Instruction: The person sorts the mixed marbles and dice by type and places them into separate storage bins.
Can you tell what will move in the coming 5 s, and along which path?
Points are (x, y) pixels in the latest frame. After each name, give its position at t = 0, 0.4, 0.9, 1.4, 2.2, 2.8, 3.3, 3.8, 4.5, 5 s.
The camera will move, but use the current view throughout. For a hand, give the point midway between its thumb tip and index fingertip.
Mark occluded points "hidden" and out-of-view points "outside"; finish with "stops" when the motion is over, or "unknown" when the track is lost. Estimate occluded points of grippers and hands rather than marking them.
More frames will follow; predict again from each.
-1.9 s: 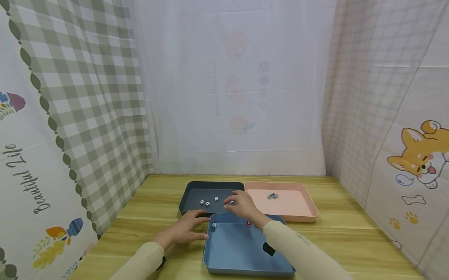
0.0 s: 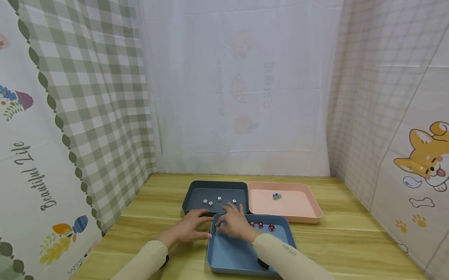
green glass marble: (217, 229) (222, 218) (236, 205) (253, 197) (281, 197) stops
right hand: (221, 232) (226, 221) (241, 206) (259, 198) (287, 199) (288, 202) (291, 201) (291, 201) (286, 210) (288, 218)

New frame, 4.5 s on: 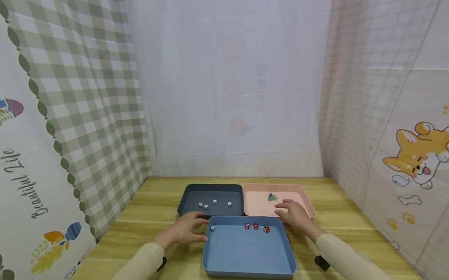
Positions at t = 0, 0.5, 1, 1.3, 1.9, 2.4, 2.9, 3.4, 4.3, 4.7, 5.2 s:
white die: (213, 228) (213, 228) (213, 228) (213, 228) (213, 228) (212, 228) (212, 228) (212, 227) (206, 206) (199, 200) (195, 201)
left hand: (212, 232) (213, 231) (215, 232) (216, 231) (218, 232) (217, 231) (218, 232) (218, 233) (209, 212) (202, 202) (197, 202)
right hand: (281, 211) (282, 219) (285, 227) (286, 228) stops

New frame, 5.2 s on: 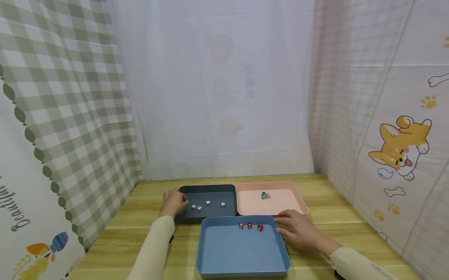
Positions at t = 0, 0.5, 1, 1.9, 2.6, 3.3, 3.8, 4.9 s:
red die: (241, 226) (241, 226) (241, 226) (241, 226) (241, 226) (241, 227) (241, 228) (233, 212)
left hand: (190, 204) (195, 195) (214, 191) (247, 212) (246, 227) (246, 231) (246, 231) (239, 216)

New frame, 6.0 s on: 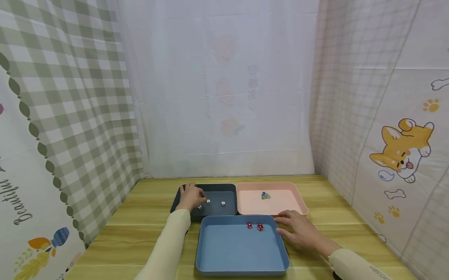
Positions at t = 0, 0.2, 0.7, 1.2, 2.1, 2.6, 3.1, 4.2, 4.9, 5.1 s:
red die: (206, 201) (206, 201) (217, 211) stops
left hand: (210, 201) (209, 201) (210, 198) (221, 195) (248, 200) (256, 220) (254, 228) (256, 230) (253, 224) (252, 220)

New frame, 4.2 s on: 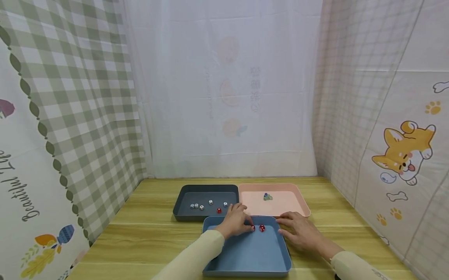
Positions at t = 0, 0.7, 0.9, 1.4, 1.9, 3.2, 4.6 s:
red die: (253, 228) (250, 221) (249, 217) (242, 207) (229, 199) (203, 205) (203, 205)
left hand: (257, 231) (255, 224) (253, 221) (247, 210) (234, 201) (210, 197) (260, 214)

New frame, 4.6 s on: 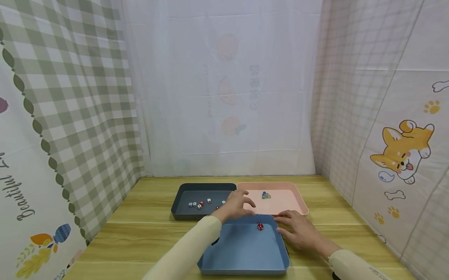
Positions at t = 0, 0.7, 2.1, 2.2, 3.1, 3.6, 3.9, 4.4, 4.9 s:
red die: (260, 226) (260, 226) (259, 226) (259, 226) (249, 224) (250, 225) (249, 228) (248, 219) (232, 201)
left hand: (259, 213) (265, 227) (264, 229) (263, 228) (257, 217) (255, 229) (255, 231) (253, 223) (236, 205)

